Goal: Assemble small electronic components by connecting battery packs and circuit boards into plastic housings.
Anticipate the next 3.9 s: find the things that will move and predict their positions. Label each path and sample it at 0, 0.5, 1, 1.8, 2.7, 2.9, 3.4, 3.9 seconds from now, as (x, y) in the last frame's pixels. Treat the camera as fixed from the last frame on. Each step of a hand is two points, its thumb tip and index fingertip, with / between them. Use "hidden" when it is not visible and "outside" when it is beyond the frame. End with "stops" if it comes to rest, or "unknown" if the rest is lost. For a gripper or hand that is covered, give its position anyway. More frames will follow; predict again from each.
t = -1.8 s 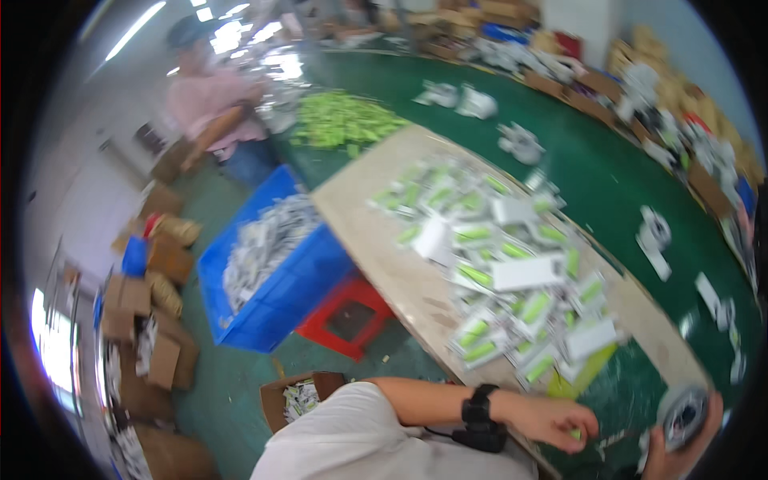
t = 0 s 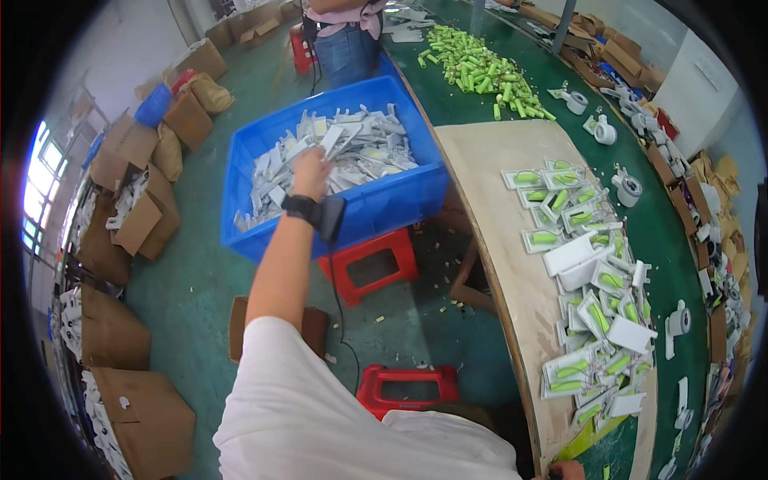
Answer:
white plastic handle shell: (332, 140) hidden hidden (546, 418) (573, 435) (573, 435) (576, 433) (589, 406)
left hand: (312, 154)/(312, 152) (320, 152)/(314, 140) (328, 160)/(322, 140) (543, 415)/(556, 405) (601, 443)/(602, 433) (602, 439)/(600, 435) (603, 435)/(601, 432) (618, 418)/(610, 419)
right hand: (538, 479)/(554, 468) (537, 475)/(553, 471) (535, 476)/(550, 474) (570, 461)/(607, 437) (572, 462)/(586, 454) (569, 463)/(581, 457) (574, 463)/(581, 457) (576, 455)/(582, 453)

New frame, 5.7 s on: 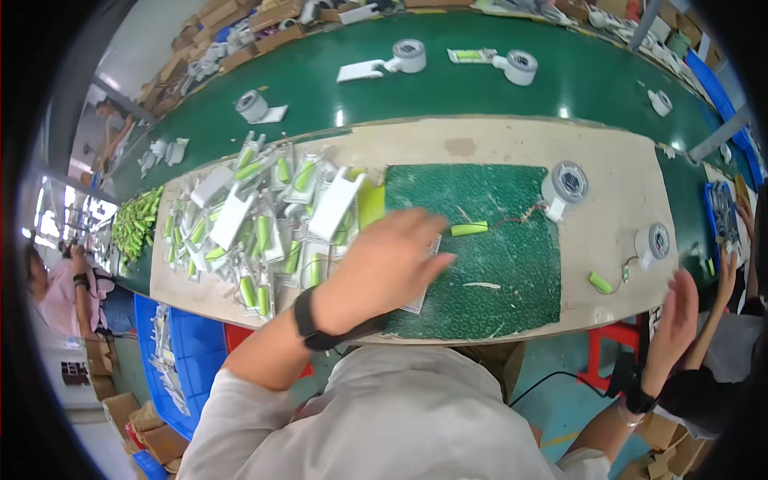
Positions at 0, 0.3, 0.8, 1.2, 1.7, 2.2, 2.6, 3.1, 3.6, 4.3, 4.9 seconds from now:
round white and grey fan head: (565, 186) (567, 191) (560, 217) (520, 225) (520, 212) (510, 210) (509, 197) (549, 78) (544, 70) (468, 59) (468, 59)
green wired battery: (469, 228) (463, 245) (453, 273) (403, 314) (405, 306) (409, 277) (412, 267) hidden hidden (401, 82) (401, 82)
white plastic handle shell: (420, 282) (420, 282) (420, 282) (420, 282) (420, 282) (418, 279) (417, 282) (489, 110) (456, 98) (402, 82) (402, 82)
round white and grey fan head: (251, 106) (251, 106) (251, 106) (251, 106) (251, 106) (251, 106) (251, 106) (251, 106) (251, 106) (251, 106) (177, 122)
left hand: (436, 257)/(433, 222) (481, 233)/(483, 223) (448, 283)/(462, 263) (412, 335)/(425, 312) (415, 307)/(423, 292) (421, 275)/(407, 257) (419, 279)/(407, 260) (492, 98)/(485, 93) (515, 106)/(506, 95) (193, 151)/(191, 126) (196, 119)/(190, 119)
right hand: (660, 299)/(672, 278) (580, 209)/(567, 165) (571, 241)/(566, 179) (531, 255)/(527, 189) (532, 235)/(521, 170) (518, 232)/(504, 174) (516, 225)/(502, 172) (544, 96)/(548, 64) (551, 82)/(559, 54) (496, 235)/(505, 215) (507, 247)/(516, 220)

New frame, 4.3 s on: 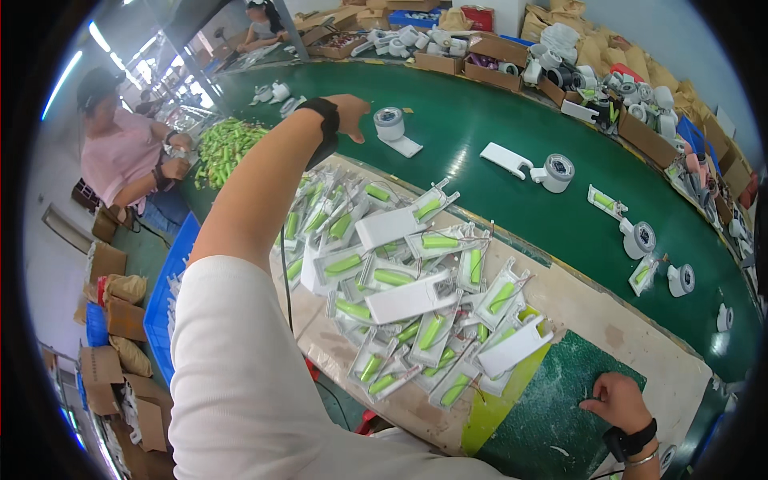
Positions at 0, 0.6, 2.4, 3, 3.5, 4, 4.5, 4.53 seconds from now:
round white and grey fan head: (389, 124) (361, 109) (562, 441) (538, 440) stops
white handle shell with green battery: (500, 296) (500, 296) hidden hidden (549, 386) (562, 476) hidden hidden
left hand: (357, 142)/(367, 111) (372, 104)/(361, 97) (537, 464)/(569, 449) (512, 306)/(509, 294) (541, 376)/(544, 374) (540, 477)/(543, 470) (537, 477)/(540, 462) (532, 473)/(537, 461)
right hand: (585, 411)/(600, 399) (584, 421)/(603, 406) (587, 460)/(591, 447) (606, 447)/(615, 433) (568, 472)/(576, 455) (595, 471)/(596, 458) outside outside

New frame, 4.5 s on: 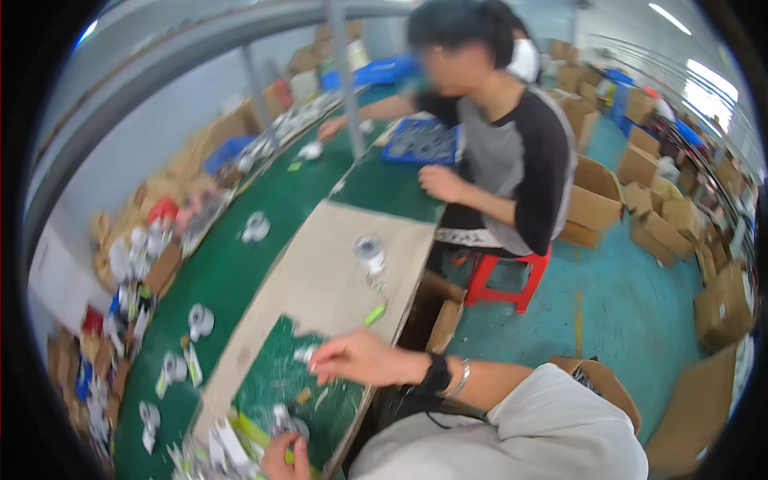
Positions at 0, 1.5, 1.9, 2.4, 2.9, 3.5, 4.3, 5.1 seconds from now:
white handle shell with green battery: hidden (341, 373) (334, 368) (339, 355) (330, 362) (330, 367) (327, 372) hidden
left hand: (299, 436)/(296, 431) (289, 382)/(285, 375) (282, 381)/(278, 376) (295, 372)/(293, 370) (291, 373)/(287, 370) (293, 374)/(289, 373) (296, 375)/(292, 373) (285, 379)/(281, 375)
right hand: (322, 365)/(314, 364) (306, 366)/(304, 364) (293, 376)/(294, 375) (308, 362)/(310, 358) (295, 361)/(300, 358) (299, 362)/(303, 358) (299, 363)/(306, 360) (292, 373)/(292, 371)

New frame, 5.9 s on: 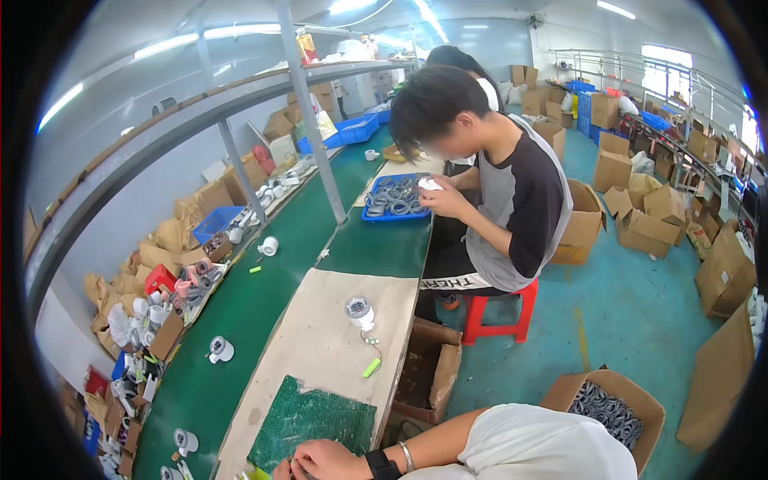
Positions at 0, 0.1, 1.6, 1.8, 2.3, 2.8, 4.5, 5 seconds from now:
round white and grey fan head: hidden hidden (301, 470) (293, 470) (269, 439) (268, 435) (231, 471) hidden
white handle shell with green battery: hidden hidden (320, 461) (320, 461) (325, 474) (341, 469) hidden hidden
left hand: (293, 462)/(292, 459) (297, 460)/(296, 458) (315, 478)/(281, 458) (315, 478)/(273, 456) (303, 467)/(298, 455) (327, 459)/(322, 450) outside outside
right hand: (299, 461)/(302, 462) (300, 458)/(304, 459) (310, 437)/(288, 423) (320, 473)/(276, 457) (287, 452)/(255, 415) (284, 448)/(257, 408) outside/(200, 456) outside/(225, 451)

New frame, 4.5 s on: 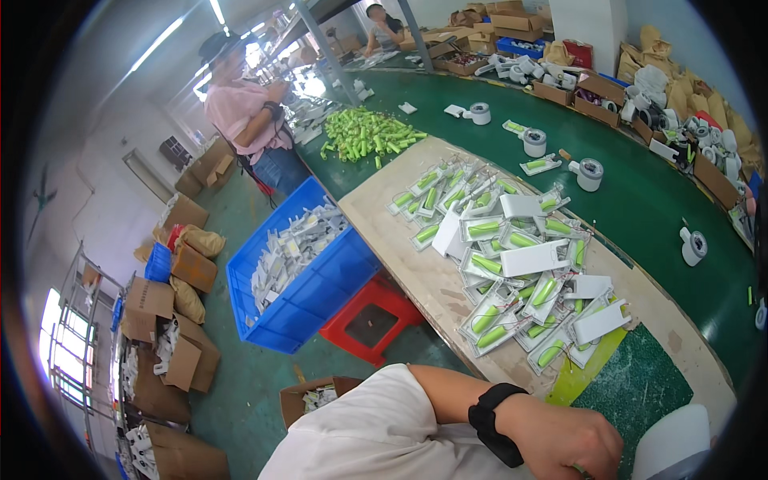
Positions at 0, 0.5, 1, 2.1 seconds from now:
round white and grey fan head: (674, 446) hidden hidden (682, 406)
left hand: outside (579, 446)/(598, 438) (573, 457)/(601, 438) (614, 467)/(628, 453)
right hand: (607, 468)/(712, 411) (627, 436)/(691, 406) (616, 476)/(680, 458) (654, 422)/(711, 391)

